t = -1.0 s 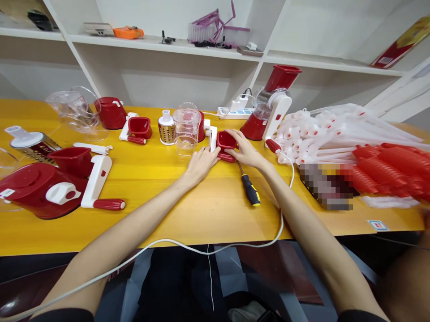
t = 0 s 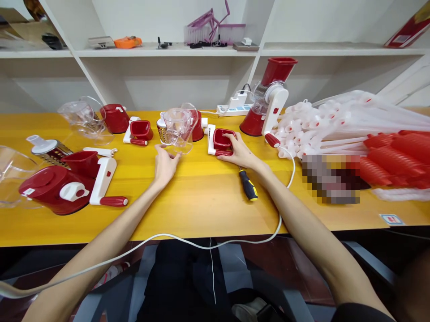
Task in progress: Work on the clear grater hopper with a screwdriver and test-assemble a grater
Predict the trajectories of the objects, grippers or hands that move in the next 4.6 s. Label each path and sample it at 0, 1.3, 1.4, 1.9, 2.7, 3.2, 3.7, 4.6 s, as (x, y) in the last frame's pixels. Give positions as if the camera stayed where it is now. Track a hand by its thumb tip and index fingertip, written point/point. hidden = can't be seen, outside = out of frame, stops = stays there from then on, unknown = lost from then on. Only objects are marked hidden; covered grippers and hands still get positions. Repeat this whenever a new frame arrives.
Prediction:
red grater base: (253, 123) (253, 123) (253, 123) (240, 140) (206, 187) (180, 195) stops
clear grater hopper: (267, 92) (267, 92) (267, 92) (257, 102) (221, 137) (188, 146) (187, 145) (184, 143)
red food pusher: (279, 71) (279, 71) (279, 71) (271, 77) (239, 106) (185, 125) (185, 123) (180, 129)
white crank with red grip: (274, 111) (274, 111) (269, 116) (265, 134) (247, 205) (192, 207) (192, 191) (185, 190)
perforated metal grater drum: (263, 94) (263, 94) (263, 94) (251, 108) (210, 156) (188, 162) (187, 159) (184, 157)
left hand: (180, 153)/(170, 146) (188, 164)/(184, 159) (188, 164)/(185, 160) (188, 164)/(186, 160) (224, 204)/(196, 161) (193, 204)/(183, 172) (191, 207)/(185, 173) (186, 155)/(180, 107)
right hand: (219, 152)/(222, 136) (273, 92)/(296, 86) (265, 94)/(287, 88) unknown

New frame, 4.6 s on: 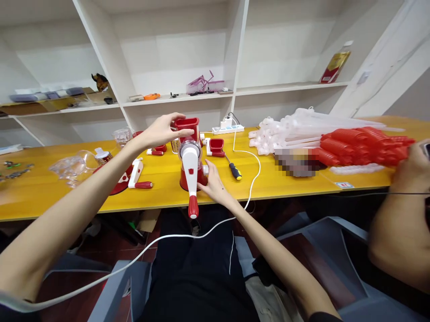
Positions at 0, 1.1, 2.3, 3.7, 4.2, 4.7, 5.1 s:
clear grater hopper: (189, 141) (193, 134) stops
red food pusher: (187, 127) (167, 166) (170, 170) stops
left hand: (190, 133)/(186, 117) (173, 172)/(166, 158) (190, 191)/(186, 194) (191, 189)/(188, 194) stops
right hand: (195, 177)/(203, 162) (206, 170)/(207, 165) (204, 172)/(205, 164) stops

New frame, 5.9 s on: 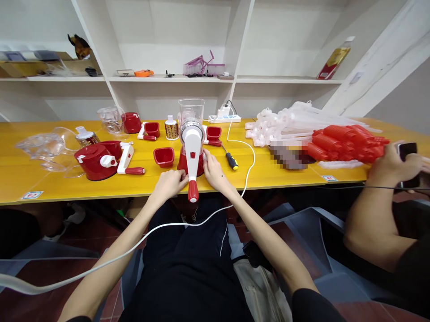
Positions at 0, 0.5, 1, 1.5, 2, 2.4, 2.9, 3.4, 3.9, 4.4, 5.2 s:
left hand: (188, 177)/(183, 182) (188, 177)/(183, 182) (188, 176)/(182, 181) (183, 174)/(180, 177) (186, 174)/(180, 175) (186, 172)/(177, 166) (186, 174)/(178, 157) (185, 174)/(177, 157) (186, 173)/(177, 154) (189, 174)/(179, 157) (189, 174)/(179, 158)
right hand: (200, 160)/(203, 151) (200, 160)/(203, 152) (201, 160)/(204, 152) (204, 157)/(204, 152) (205, 156)/(205, 152) (205, 157)/(205, 151) (204, 158)/(205, 152) (204, 158)/(204, 153) (204, 156)/(206, 150) (190, 155)/(187, 160) (196, 153)/(186, 160)

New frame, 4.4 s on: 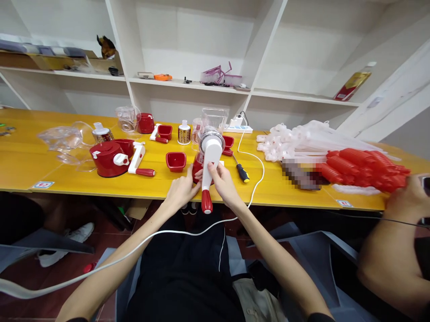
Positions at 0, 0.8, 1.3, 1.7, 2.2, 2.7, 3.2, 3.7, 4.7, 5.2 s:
white crank with red grip: (210, 163) (214, 167) (224, 165) (224, 164) (229, 162) (228, 162) (233, 166) (232, 171) (227, 168) (228, 166)
perforated metal grater drum: (210, 137) (208, 136) (207, 139) (207, 137) (208, 139) (207, 140) (208, 140) (208, 141) (184, 135) (180, 148)
left hand: (199, 181)/(191, 163) (200, 182)/(191, 164) (195, 139)/(188, 134) (202, 120)/(194, 137) (201, 124)/(191, 138) (200, 121)/(192, 140) (201, 121)/(191, 140) (203, 122)/(191, 140) (175, 122)/(176, 130) (174, 144)/(172, 145)
right hand: (207, 163)/(200, 168) (212, 162)/(199, 167) (224, 159)/(207, 171) (225, 159)/(209, 171) (230, 156)/(212, 170) (229, 156)/(211, 172) (236, 159)/(218, 173) (229, 170)/(230, 176) (224, 170)/(235, 168) (224, 166)/(234, 168)

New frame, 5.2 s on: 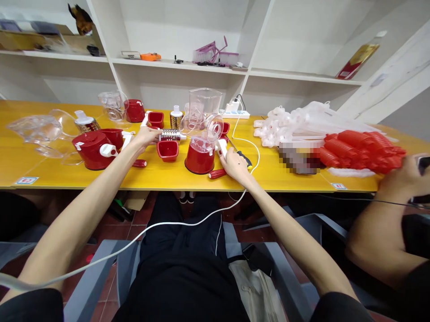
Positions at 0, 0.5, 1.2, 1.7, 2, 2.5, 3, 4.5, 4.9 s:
white crank with red grip: (222, 154) (260, 142) (207, 185) (204, 172) (208, 168) (204, 169) stops
left hand: (165, 132)/(162, 134) (146, 109)/(147, 111) (196, 202)/(192, 170) (181, 173)/(180, 145) (181, 161)/(178, 162) (189, 154)/(177, 155) (184, 153)/(180, 160) (189, 154)/(181, 153) (185, 153)/(181, 157)
right hand: (218, 154)/(229, 155) (254, 137)/(249, 144) (223, 206)/(210, 179) (220, 190)/(212, 188) (216, 184)/(216, 185) (200, 186)/(203, 166) (200, 186)/(201, 157) (203, 186)/(205, 157) (203, 185)/(205, 156)

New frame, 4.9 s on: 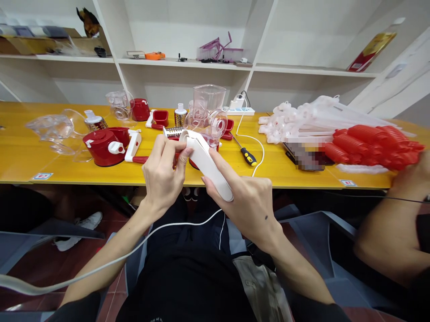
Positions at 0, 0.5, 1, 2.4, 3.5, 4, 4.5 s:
red grater base: (194, 163) (194, 163) (194, 163) (207, 155) (207, 159) (206, 160) (206, 156)
clear grater hopper: (208, 111) (208, 111) (208, 111) (208, 111) (212, 113) (212, 113) (234, 98)
white crank with red grip: (208, 165) (194, 154) (208, 164) (227, 148) (249, 166) stops
left hand: (190, 147)/(186, 151) (172, 138)/(170, 142) (182, 146)/(179, 149) (216, 153)/(196, 134) (214, 157)/(205, 140) (214, 159)/(204, 144) (214, 162)/(203, 142)
right hand: (207, 178)/(209, 150) (222, 172)/(226, 145) (217, 184)/(220, 176) (220, 155)/(233, 148) (197, 128)/(223, 106) (198, 125)/(223, 104) (227, 108)/(247, 86)

